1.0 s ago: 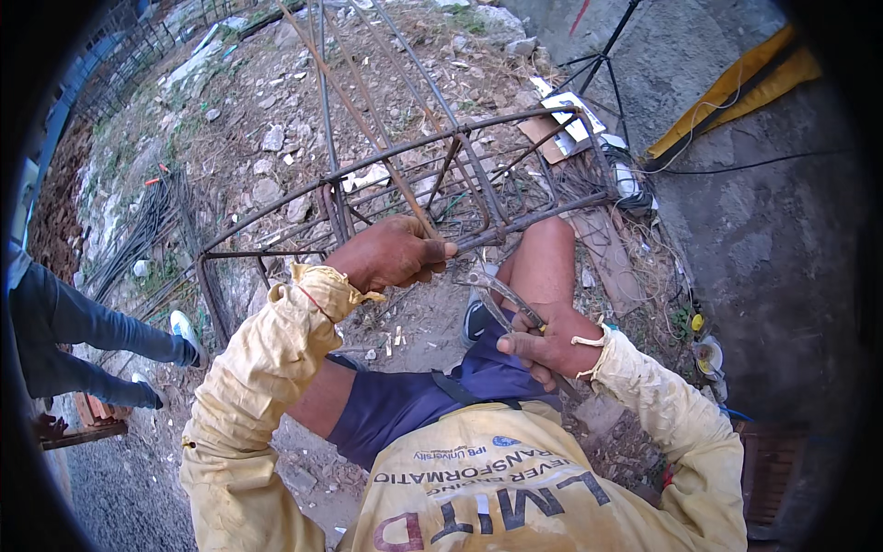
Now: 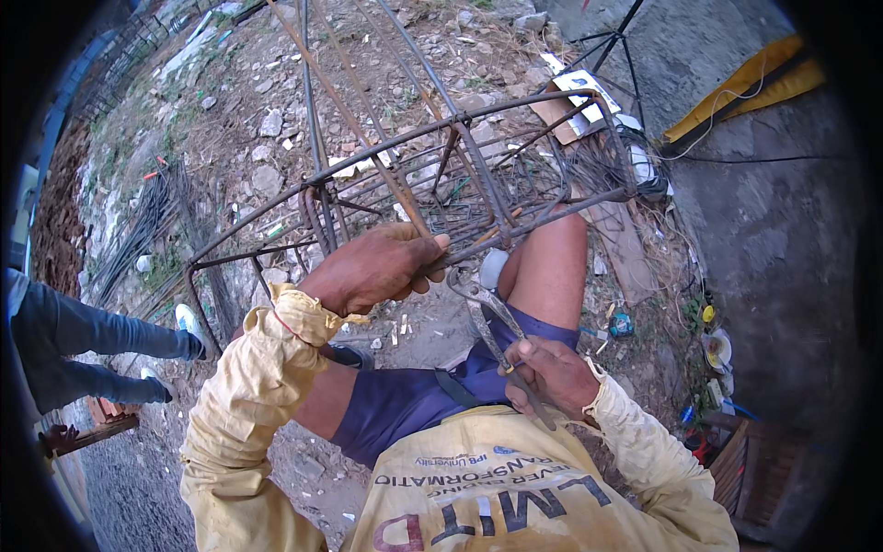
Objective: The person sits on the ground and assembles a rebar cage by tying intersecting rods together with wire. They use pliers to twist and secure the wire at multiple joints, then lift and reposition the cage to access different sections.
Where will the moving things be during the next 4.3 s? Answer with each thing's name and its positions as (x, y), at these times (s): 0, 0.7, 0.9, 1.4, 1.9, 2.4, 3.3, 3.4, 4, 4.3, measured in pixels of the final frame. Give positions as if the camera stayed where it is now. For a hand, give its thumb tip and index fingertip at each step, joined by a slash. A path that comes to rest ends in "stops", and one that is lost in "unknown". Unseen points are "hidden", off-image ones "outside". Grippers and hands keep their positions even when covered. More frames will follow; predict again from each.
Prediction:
left hand: (443, 243)/(434, 265) (455, 254)/(438, 270) (458, 254)/(438, 273) (463, 255)/(433, 277) (451, 252)/(432, 265) (453, 253)/(431, 269) (455, 248)/(431, 267) (446, 246)/(420, 269) (451, 247)/(425, 264) (444, 249)/(420, 266)
right hand: (519, 344)/(500, 364) (532, 367)/(523, 312) (537, 371)/(521, 312) (554, 342)/(525, 296) (532, 349)/(554, 332) (539, 364)/(563, 320) (507, 386)/(518, 372) (523, 383)/(512, 381) (533, 356)/(508, 368) (519, 339)/(483, 387)

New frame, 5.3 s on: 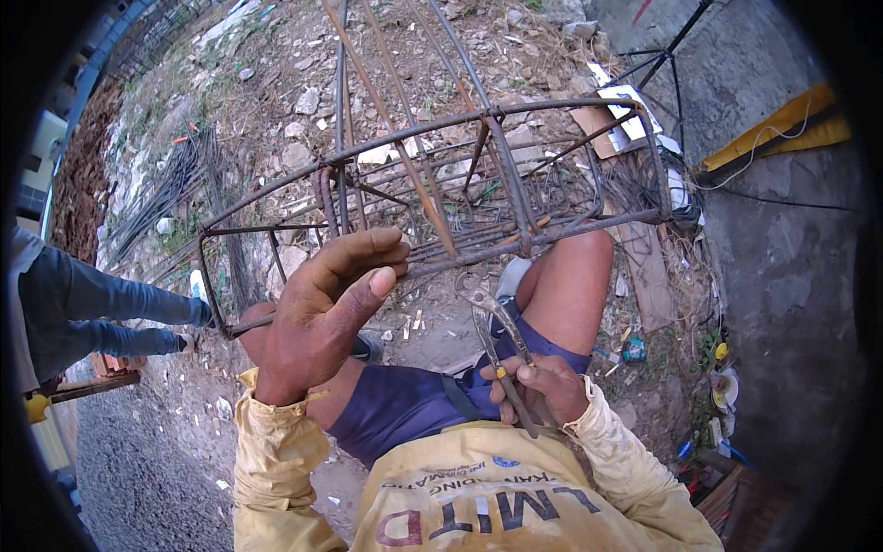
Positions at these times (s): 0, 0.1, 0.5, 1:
left hand: (388, 275)/(394, 236) (378, 288)/(383, 247) (217, 358)/(228, 319) (435, 343)/(449, 326)
right hand: (520, 364)/(493, 370) (537, 359)/(505, 396) (521, 364)/(486, 355) (527, 355)/(500, 353)

